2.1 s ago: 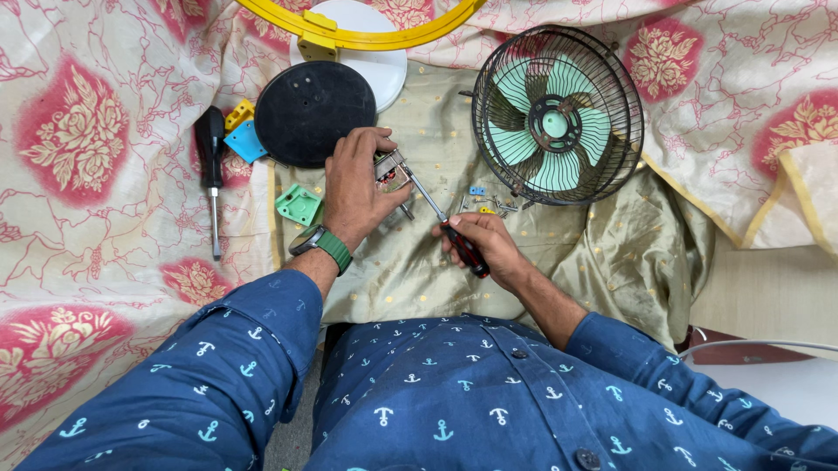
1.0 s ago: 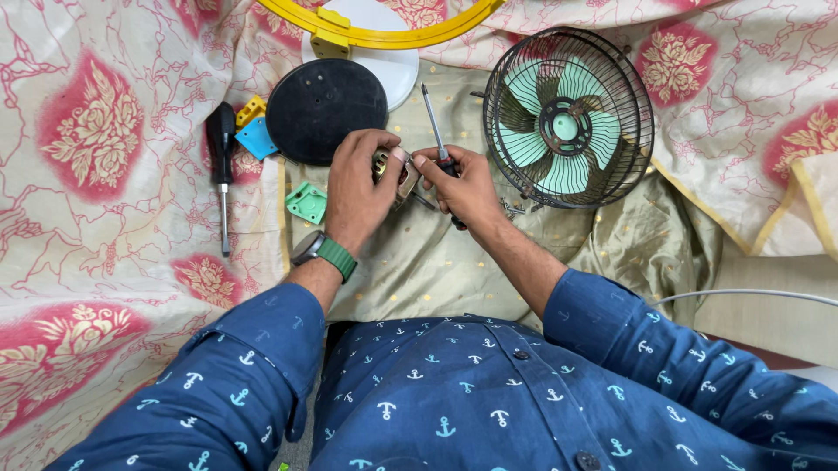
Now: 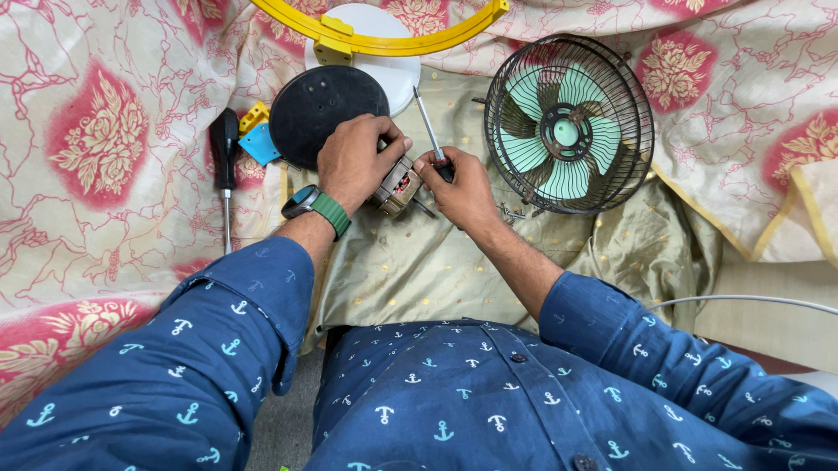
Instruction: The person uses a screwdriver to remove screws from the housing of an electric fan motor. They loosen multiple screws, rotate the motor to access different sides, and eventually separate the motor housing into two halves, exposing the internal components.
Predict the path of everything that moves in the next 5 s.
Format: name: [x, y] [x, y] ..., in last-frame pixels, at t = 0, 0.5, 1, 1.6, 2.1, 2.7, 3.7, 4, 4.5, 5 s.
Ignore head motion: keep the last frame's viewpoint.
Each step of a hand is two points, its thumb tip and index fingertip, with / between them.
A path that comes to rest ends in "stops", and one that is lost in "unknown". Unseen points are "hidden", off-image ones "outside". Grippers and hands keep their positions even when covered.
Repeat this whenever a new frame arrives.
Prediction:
red and black handled screwdriver: [439, 156] [440, 161] [445, 174] [439, 172] [480, 178] [491, 196] [463, 194] [455, 189] [435, 190] [497, 193]
long metal screw: [410, 164] [409, 166] [414, 181] [417, 185] [463, 216] hidden hidden hidden hidden hidden
left hand: [409, 144]/[396, 146] [403, 149]/[395, 148] [405, 160]/[405, 159] [410, 157]/[405, 155] [435, 163]/[431, 165] [455, 188]/[456, 189] [406, 173]/[369, 154] [385, 174]/[376, 179] [388, 184]/[373, 190] [383, 183]/[376, 192]
right hand: [416, 163]/[421, 167] [416, 173]/[420, 175] [421, 184]/[423, 187] [425, 186]/[429, 187] [464, 190]/[467, 191] [480, 202]/[481, 210] [442, 193]/[437, 198] [435, 203]/[436, 194] [427, 201]/[434, 194] [481, 198]/[483, 200]

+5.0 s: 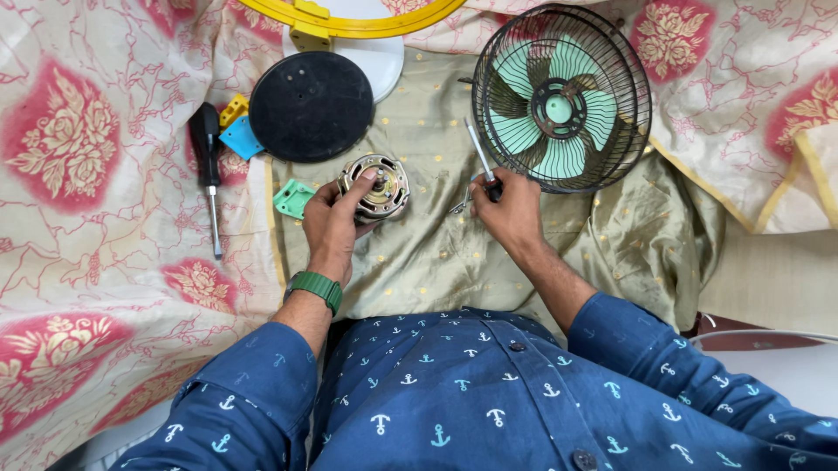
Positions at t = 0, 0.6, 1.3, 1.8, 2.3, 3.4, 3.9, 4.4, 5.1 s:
metal fan motor: [375, 187] [402, 169] [402, 180] [380, 167] [382, 169] [389, 168] [390, 164] [386, 168] [384, 171]
red and black handled screwdriver: [490, 178] [467, 178] [456, 181] [450, 180] [448, 193] [457, 204] stops
left hand: [368, 176]/[363, 184] [402, 174]/[371, 163] [412, 211]/[395, 150] [386, 194]/[363, 136] [401, 192]/[368, 131] [405, 183]/[393, 140] [406, 180]/[391, 138] [397, 187]/[383, 144] [397, 192]/[386, 144]
right hand: [474, 184]/[476, 186] [444, 159]/[441, 181] [427, 202]/[425, 164] [454, 187]/[432, 170] [453, 199]/[438, 183] [463, 200]/[446, 222] [460, 206]/[450, 208] [459, 197]/[448, 216] [458, 203]/[448, 221]

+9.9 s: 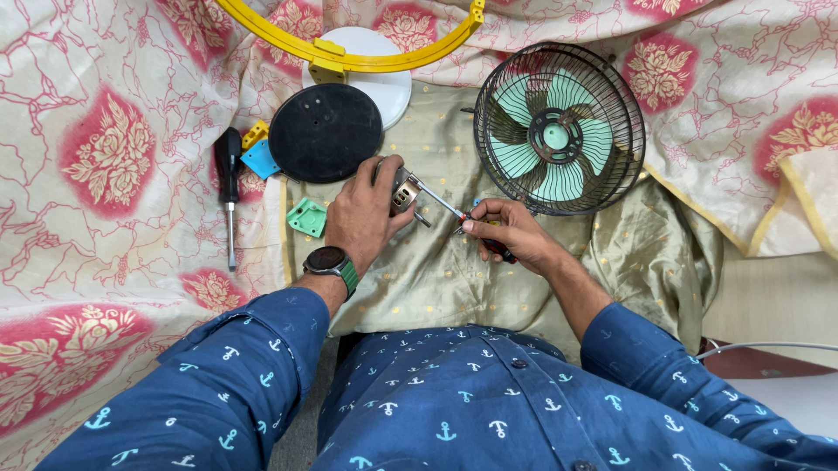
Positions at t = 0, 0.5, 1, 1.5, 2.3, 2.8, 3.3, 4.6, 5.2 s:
right hand: [464, 226]/[472, 230] [466, 226]/[474, 229] [474, 215]/[467, 232] [482, 204]/[467, 234] [477, 211]/[466, 238] [470, 218]/[468, 224] [472, 223]/[465, 230] [477, 215]/[465, 235] [475, 216]/[463, 232]

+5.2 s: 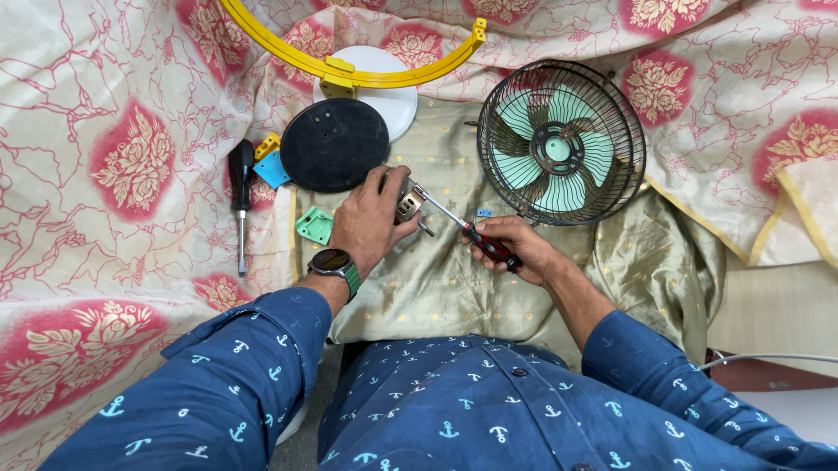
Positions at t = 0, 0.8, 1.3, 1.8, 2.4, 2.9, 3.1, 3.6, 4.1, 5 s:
red and black handled screwdriver: [467, 229] [467, 230] [471, 220] [469, 213] [472, 211] [471, 206] stops
left hand: [418, 216]/[404, 171] [427, 218]/[402, 167] [400, 167]/[395, 162] [403, 162]/[394, 161] [400, 167]/[389, 168] [392, 170]/[386, 170] stops
right hand: [479, 226]/[467, 242] [476, 230]/[469, 242] [483, 218]/[479, 232] [484, 216]/[480, 218] [489, 214]/[479, 211] [484, 218]/[480, 204] [489, 211]/[479, 203] [485, 216]/[481, 199] [484, 205]/[475, 210] [480, 214]/[477, 198]

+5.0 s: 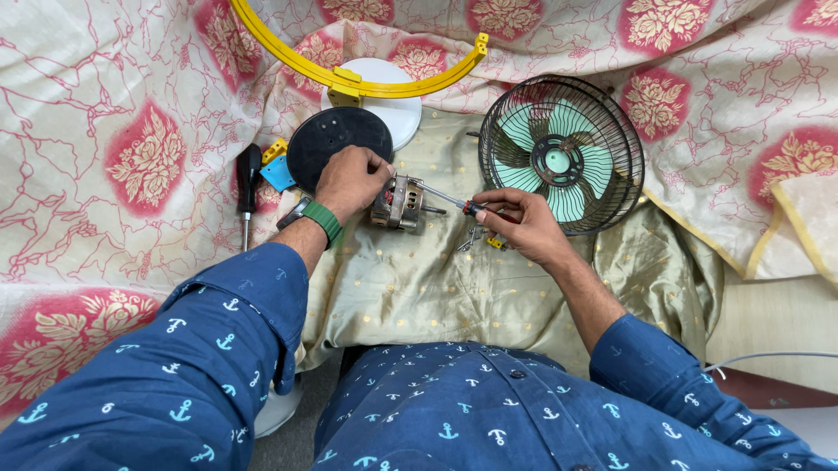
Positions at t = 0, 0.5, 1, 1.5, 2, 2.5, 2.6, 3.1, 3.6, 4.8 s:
red and black handled screwdriver: [467, 207] [466, 206] [470, 205] [469, 205] [470, 211] [470, 198] [468, 198] [459, 180] [439, 176] [435, 176]
right hand: [481, 217]/[478, 202] [486, 213]/[478, 204] [480, 229]/[480, 200] [479, 231]/[475, 201] [480, 234]/[474, 205] [481, 222]/[474, 203] [480, 223]/[472, 203] [441, 199]/[437, 185] [421, 191]/[419, 185] [416, 191]/[417, 183]

